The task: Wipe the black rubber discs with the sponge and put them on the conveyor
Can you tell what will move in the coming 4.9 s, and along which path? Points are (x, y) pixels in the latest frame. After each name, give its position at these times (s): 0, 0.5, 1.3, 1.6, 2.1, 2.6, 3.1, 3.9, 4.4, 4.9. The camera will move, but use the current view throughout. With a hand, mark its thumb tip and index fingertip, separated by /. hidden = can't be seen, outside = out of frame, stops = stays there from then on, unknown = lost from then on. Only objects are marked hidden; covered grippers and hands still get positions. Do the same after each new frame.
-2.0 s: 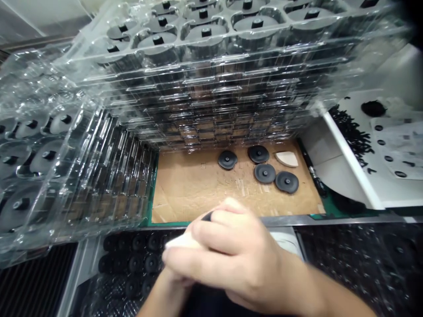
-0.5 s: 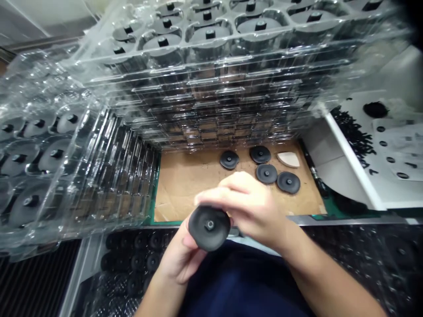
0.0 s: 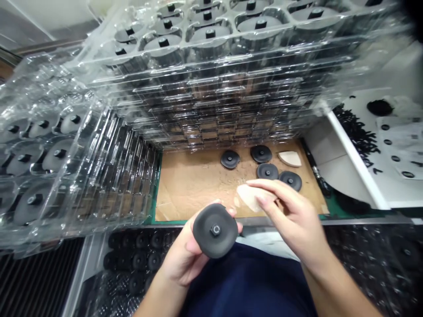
black rubber disc: (215, 231) (222, 245) (207, 210) (209, 207) (210, 216) (214, 243) (210, 218) (213, 224) (213, 237) (215, 252)
white wedge sponge: (251, 196) (252, 197) (253, 198) (204, 226) (227, 217) (182, 222) (237, 211) (200, 206) (199, 219) (226, 191)
left hand: (203, 248)/(221, 207) (217, 248)/(232, 214) (206, 227)/(202, 187) (212, 224)/(207, 192) (205, 234)/(207, 197) (207, 235)/(225, 212) (194, 228)/(213, 199) (217, 220)/(221, 204) (223, 227)/(224, 204) (222, 238)/(235, 225)
right hand: (248, 203)/(236, 195) (233, 230)/(207, 240) (256, 193)/(248, 182) (213, 230)/(195, 220) (234, 216)/(219, 211) (208, 222)/(186, 221) (234, 214)/(227, 211) (212, 216)/(197, 207) (222, 227)/(202, 233) (230, 192)/(219, 194)

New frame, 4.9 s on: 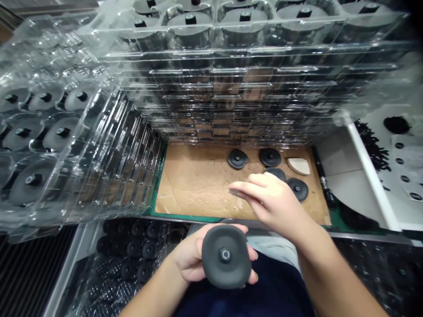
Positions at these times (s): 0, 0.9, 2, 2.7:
black rubber disc: (225, 255) hidden (208, 219) (219, 221)
white wedge sponge: (237, 192) (195, 206) (206, 237) (202, 199)
right hand: (242, 194)/(228, 194) (226, 205)/(205, 206) (218, 234)/(202, 225) (225, 190)/(205, 196)

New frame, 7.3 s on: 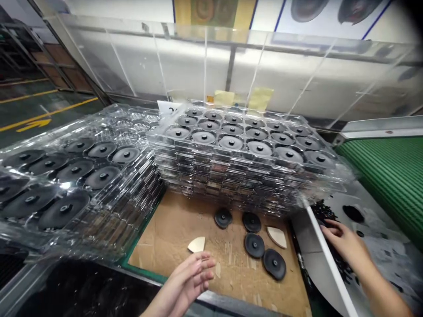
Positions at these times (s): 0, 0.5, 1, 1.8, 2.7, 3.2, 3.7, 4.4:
black rubber disc: hidden hidden (216, 285) (149, 262) (172, 266) (202, 270) (213, 293) (198, 267)
white wedge sponge: (197, 245) (197, 245) (197, 245) (195, 247) (168, 284) (218, 271) (221, 257) (227, 270)
left hand: (203, 262)/(207, 257) (180, 272)/(186, 269) (191, 300)/(211, 256) (136, 267)/(152, 248) (175, 268)/(180, 244) (192, 277)/(203, 248) (215, 273)/(222, 260) (187, 269)/(203, 249)

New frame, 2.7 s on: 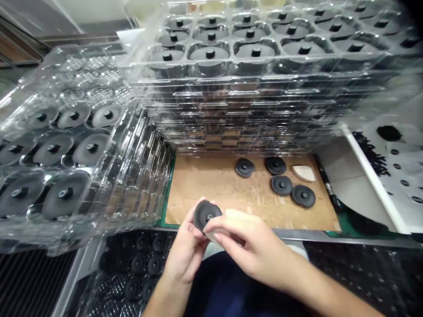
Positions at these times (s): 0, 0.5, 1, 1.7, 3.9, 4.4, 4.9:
black rubber disc: (208, 217) (244, 216) (265, 233) (239, 214) (253, 238) (240, 220) (232, 221)
white wedge sponge: (215, 236) (266, 214) (274, 201) (257, 208) (251, 212) (228, 239) (248, 210)
left hand: (213, 219)/(208, 197) (239, 225)/(236, 196) (264, 216)/(261, 202) (230, 219)/(237, 197) (260, 244)/(258, 214) (248, 241)/(242, 210) (229, 232)/(225, 199)
right hand: (210, 227)/(195, 232) (268, 214)/(253, 209) (280, 212)/(256, 220) (260, 210)/(253, 202) (260, 223)/(236, 226) (252, 227)/(229, 233) (251, 209)/(243, 204)

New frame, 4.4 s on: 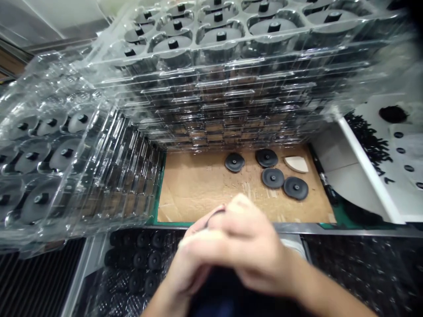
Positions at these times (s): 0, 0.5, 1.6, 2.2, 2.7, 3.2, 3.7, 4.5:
black rubber disc: (215, 220) (210, 221) (208, 232) (220, 240) (214, 235) (212, 225) (210, 208) (207, 228)
white wedge sponge: (188, 241) (234, 209) (227, 188) (222, 225) (226, 201) (248, 198) (188, 217) (229, 193)
left hand: (215, 243)/(222, 209) (201, 233)/(208, 199) (197, 243)/(211, 207) (209, 247)/(227, 213) (204, 251)/(220, 212) (202, 241)/(213, 202) (207, 228)/(215, 201) (190, 238)/(215, 205)
right hand: (216, 229)/(196, 235) (237, 207)/(230, 202) (237, 191)/(220, 186) (246, 231)/(225, 221) (237, 203)/(218, 201) (248, 198)/(240, 189) (207, 228)/(191, 216) (234, 194)/(223, 190)

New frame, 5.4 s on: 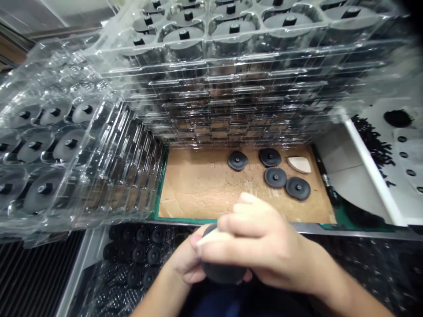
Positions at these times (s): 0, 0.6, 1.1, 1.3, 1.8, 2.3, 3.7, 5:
black rubber disc: (223, 260) (216, 223) (206, 206) (210, 207) (209, 219) (207, 212) (216, 216) (221, 240)
white wedge sponge: (208, 239) (209, 212) (243, 203) (242, 205) (199, 196) (230, 216) (216, 238) (227, 212)
left hand: (230, 234)/(241, 232) (217, 234)/(222, 202) (193, 211)/(206, 190) (198, 212)/(209, 189) (214, 222)/(221, 198) (203, 222)/(205, 188) (223, 222)/(224, 201) (221, 246)/(237, 218)
right hand: (226, 240)/(211, 249) (241, 230)/(217, 222) (244, 202)/(236, 199) (244, 203)/(237, 198) (212, 210)/(199, 197) (240, 220)/(226, 207) (218, 232)/(202, 225) (234, 207)/(225, 208)

